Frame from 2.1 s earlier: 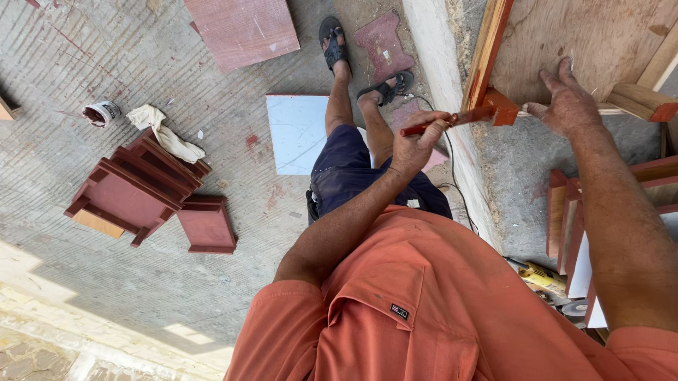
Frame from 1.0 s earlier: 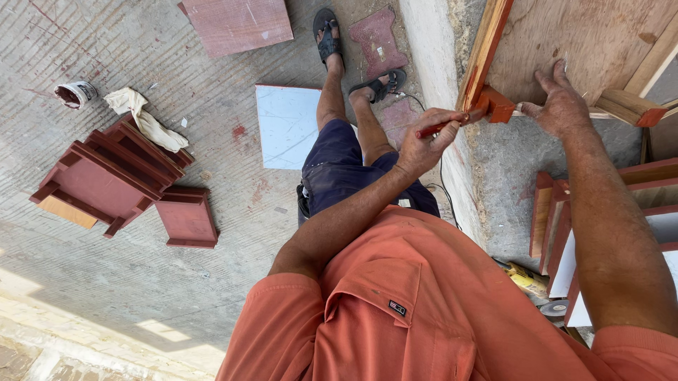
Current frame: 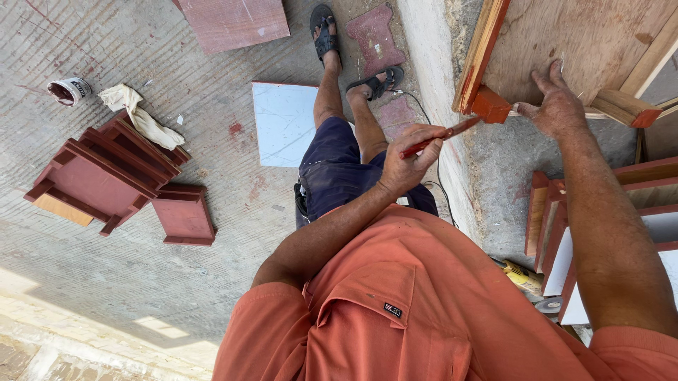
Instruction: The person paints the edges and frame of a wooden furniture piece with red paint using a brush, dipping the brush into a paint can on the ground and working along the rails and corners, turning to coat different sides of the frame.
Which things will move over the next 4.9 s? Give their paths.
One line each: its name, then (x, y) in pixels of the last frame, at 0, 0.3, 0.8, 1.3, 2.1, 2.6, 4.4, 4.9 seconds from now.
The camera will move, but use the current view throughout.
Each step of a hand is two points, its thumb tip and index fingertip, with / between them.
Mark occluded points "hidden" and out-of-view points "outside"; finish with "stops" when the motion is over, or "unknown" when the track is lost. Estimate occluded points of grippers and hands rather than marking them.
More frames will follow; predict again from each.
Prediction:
red-handled paintbrush: (443, 135) (454, 144) (457, 145) (449, 128) outside outside hidden hidden
left hand: (444, 143)/(447, 132) (449, 149)/(452, 139) (453, 163)/(459, 148) (444, 139)/(448, 126) outside outside outside outside
right hand: (512, 108)/(536, 73) (512, 109)/(534, 73) (509, 108)/(531, 70) (506, 109)/(528, 70) outside outside outside outside

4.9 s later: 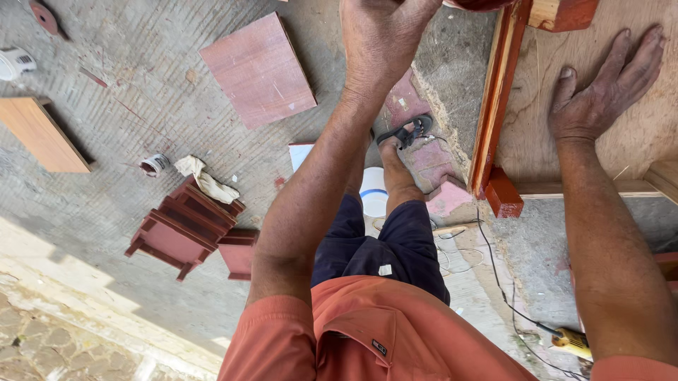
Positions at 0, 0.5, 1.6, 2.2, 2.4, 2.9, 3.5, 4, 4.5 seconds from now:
red-handled paintbrush: hidden (427, 63) (472, 81) (458, 73) (467, 110) (456, 155) (452, 162) (452, 148) (442, 170)
left hand: outside/(426, 6) (397, 70)/(396, 61) (469, 88)/(464, 81) (453, 88)/(449, 82) (468, 109)/(464, 104) (460, 154)/(454, 150) (453, 166)/(444, 164) (449, 160)/(441, 157) (436, 180)/(429, 176)
right hand: (571, 64)/(632, 19) (582, 66)/(644, 23) (584, 69)/(647, 30) stops

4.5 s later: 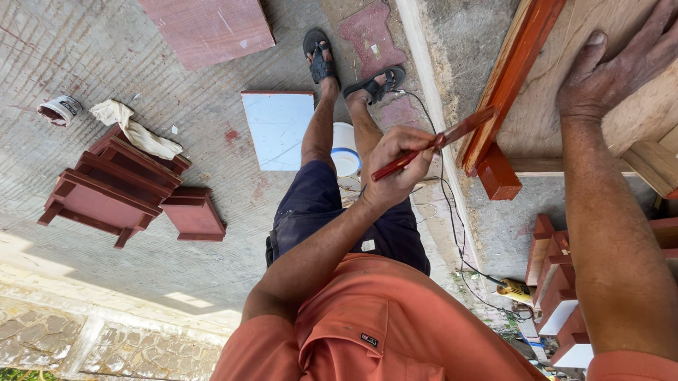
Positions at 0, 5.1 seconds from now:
red-handled paintbrush: (435, 143) (445, 194)
left hand: (428, 153)/(421, 149) (448, 195)/(439, 192)
right hand: (598, 36)/outside (610, 19)/(633, 5)

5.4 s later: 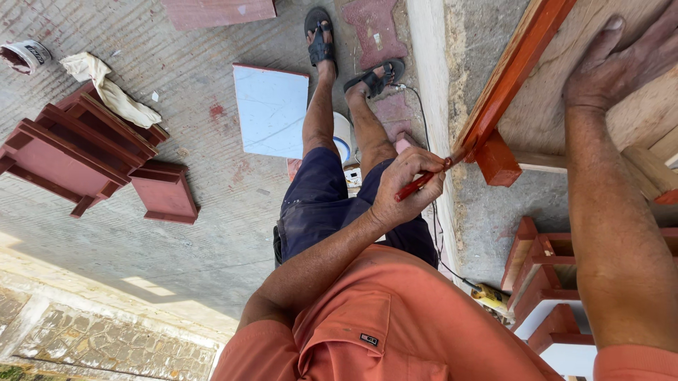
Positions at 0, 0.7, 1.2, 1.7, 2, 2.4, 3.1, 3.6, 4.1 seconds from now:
red-handled paintbrush: (439, 169) (439, 177) (526, 4) outside outside outside outside outside (529, 1)
left hand: (442, 169)/(434, 164) (440, 185)/(441, 176) (544, 1)/outside (547, 11)/outside (568, 6)/outside outside outside outside (529, 10)/outside
right hand: (615, 19)/outside (612, 21)/outside (612, 12)/outside (609, 7)/outside (605, 11)/outside (602, 11)/outside (605, 20)/outside stops

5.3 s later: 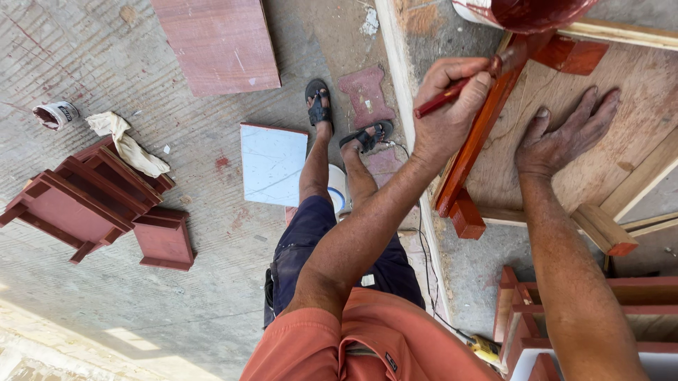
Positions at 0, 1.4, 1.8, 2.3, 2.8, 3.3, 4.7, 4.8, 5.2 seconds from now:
red-handled paintbrush: (487, 71) (515, 73) (531, 55) (550, 53) (521, 70) (487, 94) (342, 148) (334, 154) (359, 179)
left hand: (484, 84)/(481, 80) (515, 80)/(510, 67) (560, 57)/(558, 39) (584, 52)/(578, 31) (531, 67)/(517, 65) (491, 98)/(481, 95) (342, 146)/(338, 146) (331, 153)/(325, 152) (357, 176)/(352, 171)
right hand: (546, 104)/(602, 79) (547, 108)/(600, 84) (542, 104)/(596, 81) (538, 104)/(594, 83) (538, 104)/(591, 85) (540, 106)/(591, 86) (532, 112)/(578, 80) (527, 131)/(554, 104) (521, 183)/(564, 210)

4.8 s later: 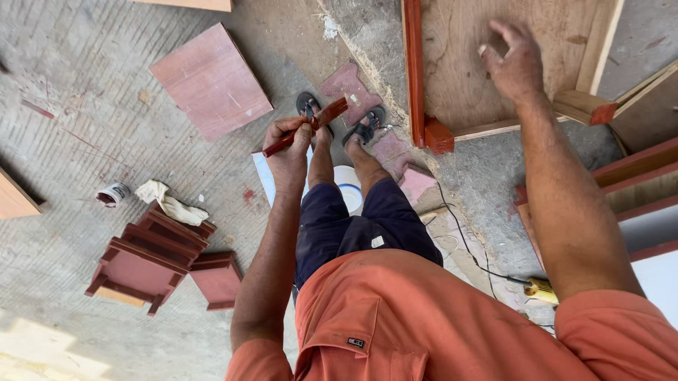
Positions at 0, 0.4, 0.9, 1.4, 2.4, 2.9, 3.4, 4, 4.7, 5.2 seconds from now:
red-handled paintbrush: (308, 126) (334, 138) (335, 136) (378, 130) (367, 81) outside outside outside (323, 24) outside
small wooden table with partly painted frame: (509, 55) (513, 25) (516, 32) (521, 48) (509, 35) stops
left hand: (305, 126)/(301, 126) (332, 136)/(326, 133) (333, 134)/(330, 130) (381, 136)/(375, 129) (368, 89)/(359, 80) outside outside outside (296, 39)/(291, 30) (434, 10)/outside
right hand: (477, 51)/(492, 18) (496, 102)/(551, 113) (540, 96)/(597, 70) (573, 61)/(637, 19) (491, 16)/outside (472, 29)/outside (473, 29)/outside (477, 22)/outside (484, 21)/outside (476, 24)/outside

